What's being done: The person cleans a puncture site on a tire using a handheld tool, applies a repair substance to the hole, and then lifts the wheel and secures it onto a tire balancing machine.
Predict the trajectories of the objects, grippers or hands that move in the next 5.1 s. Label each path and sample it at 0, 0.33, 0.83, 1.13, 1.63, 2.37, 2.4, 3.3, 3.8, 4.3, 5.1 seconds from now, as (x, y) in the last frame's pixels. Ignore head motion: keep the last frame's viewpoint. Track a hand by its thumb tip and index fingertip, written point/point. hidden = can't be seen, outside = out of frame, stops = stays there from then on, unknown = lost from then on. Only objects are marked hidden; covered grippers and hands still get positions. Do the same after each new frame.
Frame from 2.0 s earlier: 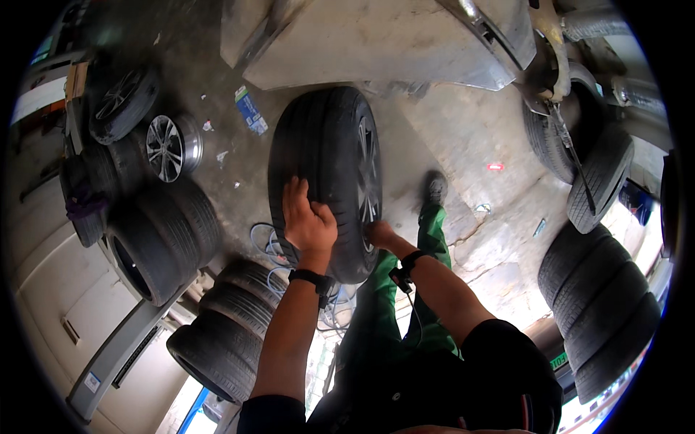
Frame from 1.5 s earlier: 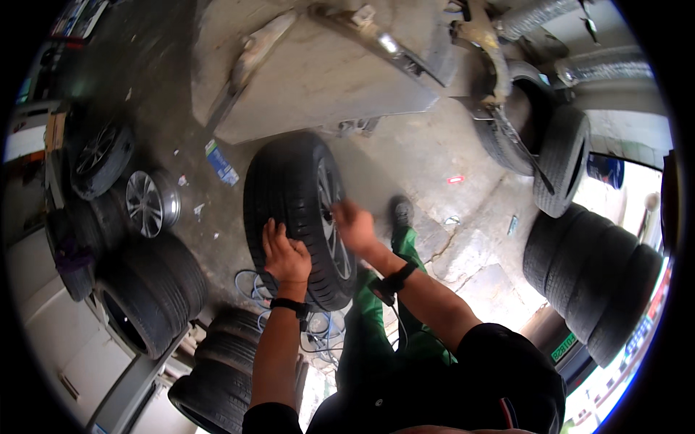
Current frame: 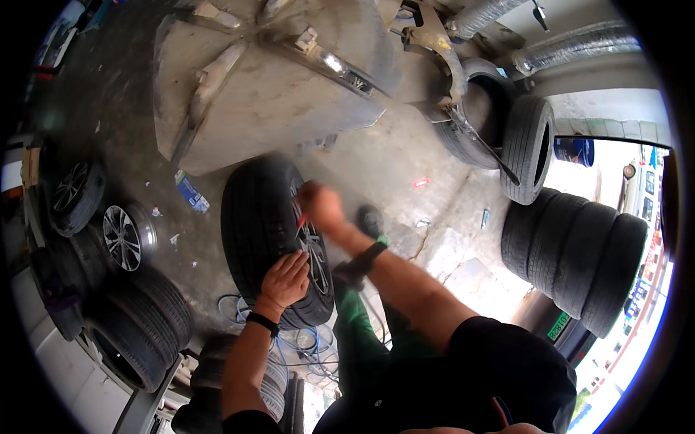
black tire on alloy wheel: (277, 239) (274, 242) (269, 246) (270, 245) (290, 230) (287, 229) (286, 231) (266, 242) (265, 246) (265, 260) (237, 242)
small red-handled tool: (302, 220) (383, 107) hidden hidden hidden hidden hidden hidden hidden hidden hidden
left hand: (307, 276)/(308, 268) (308, 288)/(309, 281) (312, 287)/(312, 278) (314, 276)/(313, 266) (283, 266)/(285, 261) (295, 264)/(298, 260) (295, 263)/(298, 259) (305, 258)/(305, 252) (311, 266)/(310, 259) (318, 275)/(317, 262) (231, 248)/(203, 241)
right hand: (300, 200)/(304, 197) (390, 103)/(389, 104) (366, 163)/(363, 161) (310, 253)/(312, 238) (283, 245)/(284, 232) (362, 92)/(365, 89) (364, 92)/(367, 89) (361, 104)/(368, 103) (303, 210)/(311, 190) (272, 260)/(300, 222) (258, 243)/(276, 202)

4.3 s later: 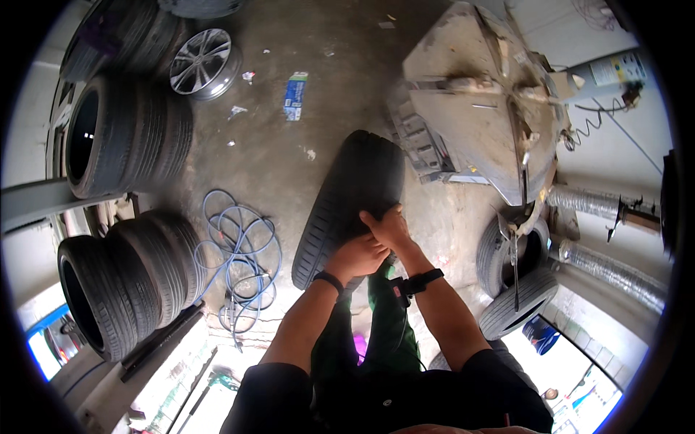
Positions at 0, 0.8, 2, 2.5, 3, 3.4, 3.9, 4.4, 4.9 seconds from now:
black tire on alloy wheel: (350, 206) (348, 172) (352, 18) outside outside outside outside outside outside
left hand: (381, 254)/(390, 245) (348, 172)/(332, 143) (334, 49)/(318, 21) outside outside outside outside outside outside
right hand: (361, 212)/(399, 208) (361, 190)/(396, 179) (344, 45)/(380, 63) outside outside outside outside outside outside

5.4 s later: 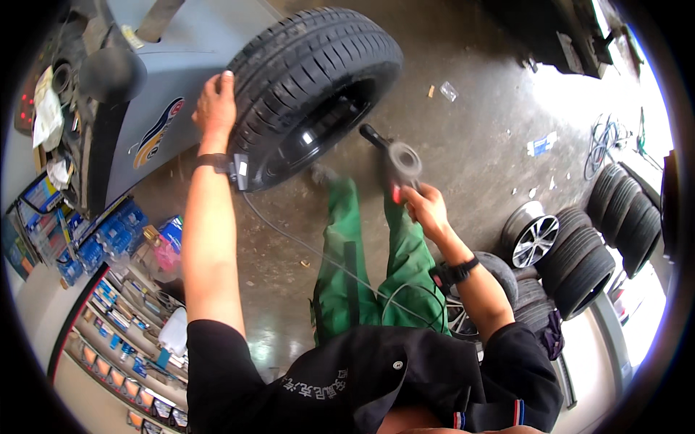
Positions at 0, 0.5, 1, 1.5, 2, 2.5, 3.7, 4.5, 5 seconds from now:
black tire on alloy wheel: (309, 98) (288, 109) (306, 113) (310, 134) (372, 102) (356, 98) (328, 108) hidden hidden
black quick-release wing nut with red lever: (403, 163) (329, 123) (359, 166) (477, 169) (559, 87) (631, 73) hidden hidden hidden
left hand: (228, 74)/(218, 77) (203, 78)/(210, 83) (257, 130)/(237, 128) (320, 136)/(286, 127) (313, 134)/(286, 123) (314, 126)/(285, 111) (317, 137)/(293, 124) unknown
right hand: (404, 187)/(405, 198) (331, 136)/(332, 148) (359, 160)/(363, 172) (480, 186)/(481, 199) (567, 115)/(559, 123) (631, 86)/(633, 91) outside outside outside

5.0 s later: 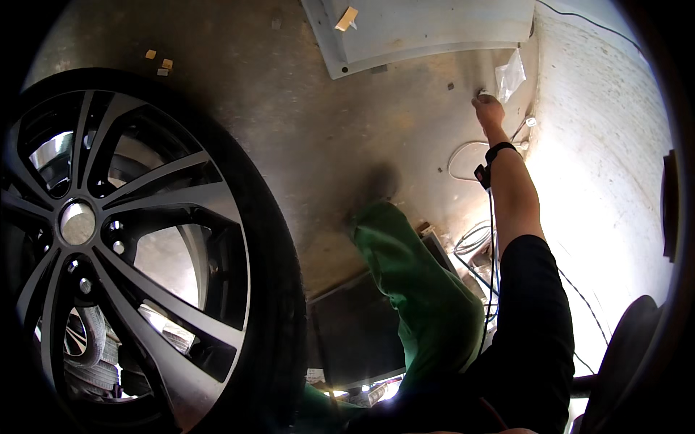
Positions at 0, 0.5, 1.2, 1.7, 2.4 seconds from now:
round chrome wheel center cap: (481, 97) (357, 152) hidden hidden hidden
right hand: (474, 101)/(480, 98) (396, 167)/(379, 123) unknown

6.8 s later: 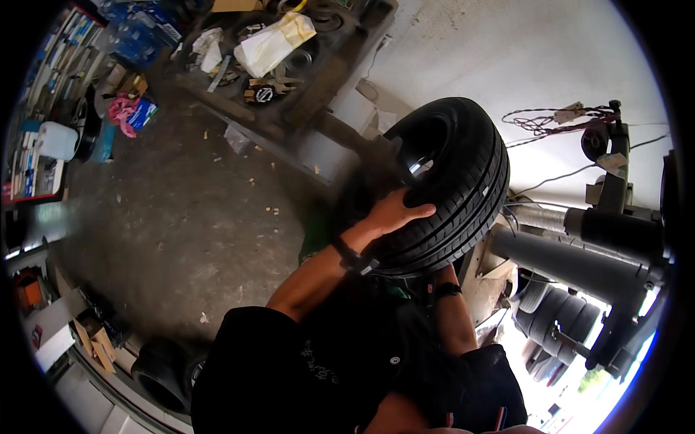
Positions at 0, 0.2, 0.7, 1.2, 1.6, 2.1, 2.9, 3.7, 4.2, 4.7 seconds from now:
black tire on alloy wheel: (426, 187) (421, 184) (412, 171) (394, 163) (389, 154) (401, 155) (372, 150) (354, 150) (359, 148) (348, 147)
metal centering cone: (301, 60) (301, 60) (301, 60) (301, 60) (301, 60) (329, 47) (426, 208) (415, 193) (400, 183) (393, 175)
left hand: (435, 212)/(416, 194) (424, 219)/(398, 197) (402, 201)/(382, 185) (379, 192)/(363, 181) (375, 187)/(362, 179) (369, 176)/(367, 174) (301, 160)/(314, 166) (270, 162)/(289, 169) (276, 161)/(301, 163) (260, 145)/(277, 155)

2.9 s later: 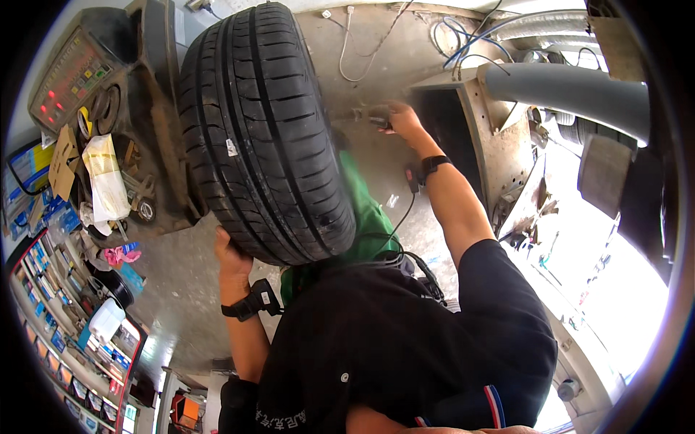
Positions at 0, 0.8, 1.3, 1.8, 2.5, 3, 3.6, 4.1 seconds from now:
black tire on alloy wheel: (266, 136) (258, 139) (258, 138) (254, 137) (257, 134) (261, 139) (257, 181) (259, 163)
metal centering cone: (381, 118) (356, 115) (332, 119) (319, 119) (321, 119) hidden hidden hidden
white and yellow plastic bag: (105, 179) (105, 179) (105, 179) (105, 179) (105, 179) (105, 179) (105, 179) (75, 171)
left hand: (214, 229)/(235, 206) (203, 246)/(224, 221) (203, 245)/(222, 219) (187, 237)/(209, 216) (180, 226)/(200, 205) (207, 211)/(229, 189) (219, 196)/(247, 179) (228, 195)/(257, 173)
right hand: (386, 115)/(377, 105) (363, 133)/(359, 109) (343, 135)/(344, 123) (330, 137)/(330, 125) (333, 133)/(331, 117) (324, 130)/(324, 102) (105, 183)/(93, 154) (97, 169)/(96, 151)

